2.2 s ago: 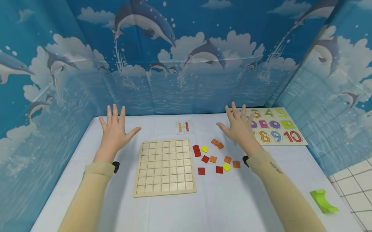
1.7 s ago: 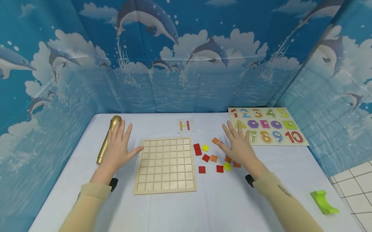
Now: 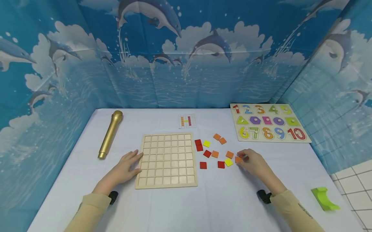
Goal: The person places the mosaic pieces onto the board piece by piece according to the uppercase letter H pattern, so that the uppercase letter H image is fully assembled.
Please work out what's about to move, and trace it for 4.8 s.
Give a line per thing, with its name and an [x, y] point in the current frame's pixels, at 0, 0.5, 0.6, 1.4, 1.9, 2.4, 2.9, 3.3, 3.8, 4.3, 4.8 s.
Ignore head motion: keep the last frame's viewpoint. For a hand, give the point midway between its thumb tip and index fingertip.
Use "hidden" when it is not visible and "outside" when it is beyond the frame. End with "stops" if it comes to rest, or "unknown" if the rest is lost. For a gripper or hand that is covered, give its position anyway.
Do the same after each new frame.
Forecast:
orange square tile: [238, 160] [239, 159] [238, 160] [195, 141] [161, 141] [155, 144] stops
right hand: [243, 160] [244, 161] [244, 161] [201, 142] [166, 140] [160, 142] [161, 143] [161, 143] [204, 145] [236, 148] [237, 150]

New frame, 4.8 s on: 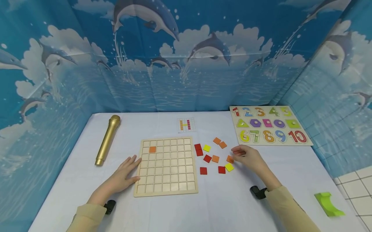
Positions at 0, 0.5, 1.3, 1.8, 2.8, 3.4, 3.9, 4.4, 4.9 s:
orange square tile: [230, 159] [230, 158] [230, 159] [225, 155] [154, 153] [151, 156] stops
right hand: [237, 154] [236, 158] [236, 160] [230, 156] [160, 153] [158, 155] [158, 155] [173, 149] [216, 141]

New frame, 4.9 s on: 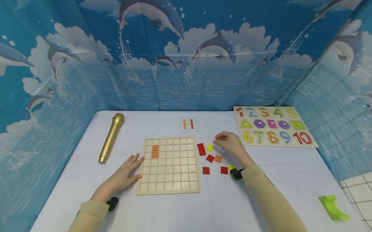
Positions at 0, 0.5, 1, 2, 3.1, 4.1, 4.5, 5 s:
orange square tile: [226, 145] [226, 145] [226, 145] [225, 147] [167, 157] [154, 162] stops
right hand: [219, 141] [231, 141] [232, 141] [231, 146] [173, 157] [160, 161] [162, 162] [176, 156]

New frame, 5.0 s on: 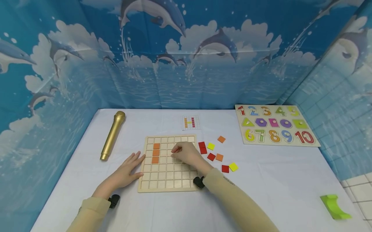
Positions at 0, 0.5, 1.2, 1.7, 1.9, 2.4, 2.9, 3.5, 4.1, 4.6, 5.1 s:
orange square tile: [219, 157] [219, 157] [219, 157] [219, 157] [219, 158] [219, 158] [219, 158] [217, 158] [166, 162] [154, 168] [154, 168]
right hand: [177, 155] [217, 148] [227, 150] [226, 152] [226, 154] [223, 156] [223, 159] [221, 157] [173, 162] [160, 167] [161, 167]

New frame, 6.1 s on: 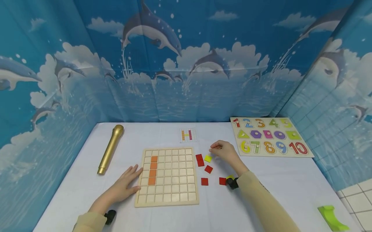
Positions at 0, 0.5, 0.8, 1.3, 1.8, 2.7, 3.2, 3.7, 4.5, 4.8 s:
orange square tile: [218, 151] [218, 151] [218, 152] [218, 152] [218, 152] [180, 170] [155, 185] [151, 189] stops
right hand: [216, 149] [224, 146] [224, 147] [223, 150] [223, 153] [186, 170] [162, 184] [157, 188] [158, 189] [162, 185]

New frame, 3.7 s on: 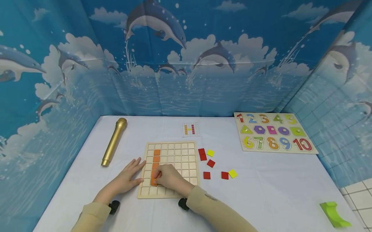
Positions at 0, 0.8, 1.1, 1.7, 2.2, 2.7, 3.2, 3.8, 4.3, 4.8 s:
right hand: [160, 182] [161, 182] [164, 179] [214, 166] [236, 166] [240, 168] [238, 171] [237, 176] [238, 177] [238, 179]

